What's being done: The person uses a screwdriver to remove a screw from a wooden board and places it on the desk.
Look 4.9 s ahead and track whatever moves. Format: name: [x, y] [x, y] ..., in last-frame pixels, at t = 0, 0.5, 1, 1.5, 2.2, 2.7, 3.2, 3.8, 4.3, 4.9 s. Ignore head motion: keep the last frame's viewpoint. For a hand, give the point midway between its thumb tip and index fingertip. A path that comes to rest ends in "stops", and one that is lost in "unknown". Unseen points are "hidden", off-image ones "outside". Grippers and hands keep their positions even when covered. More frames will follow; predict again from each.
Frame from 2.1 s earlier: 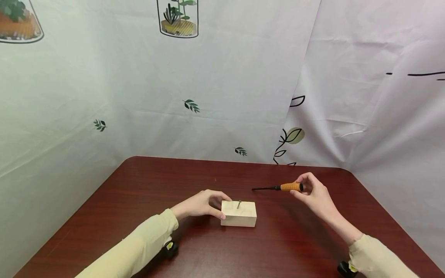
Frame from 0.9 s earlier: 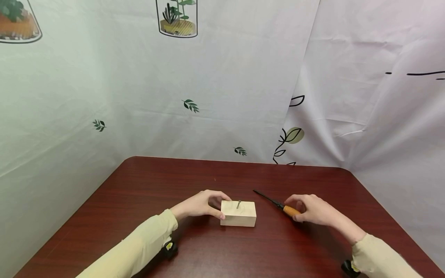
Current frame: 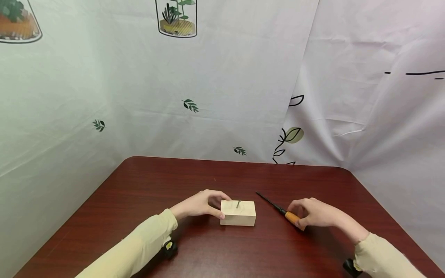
left hand: [225, 213] [226, 212] [226, 214] [225, 212] [230, 205] [238, 209] stops
right hand: [291, 223] [285, 214] [283, 210] [276, 203] [275, 205] [276, 206] [277, 207] [279, 207] [280, 207] [282, 204]

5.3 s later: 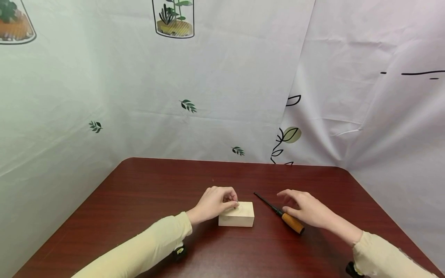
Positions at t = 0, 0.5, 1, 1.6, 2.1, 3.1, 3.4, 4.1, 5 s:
small dark screw: [236, 205] [237, 205] [236, 205] [236, 205] [236, 204] [233, 196] [225, 196] [196, 201] [187, 203]
left hand: [234, 207] [235, 209] [235, 208] [235, 208] [235, 208] [231, 202] [221, 201] [192, 206] [182, 205]
right hand: [278, 204] [278, 205] [280, 205] [280, 205] [280, 206] [281, 201] [281, 198] [279, 194] [282, 191]

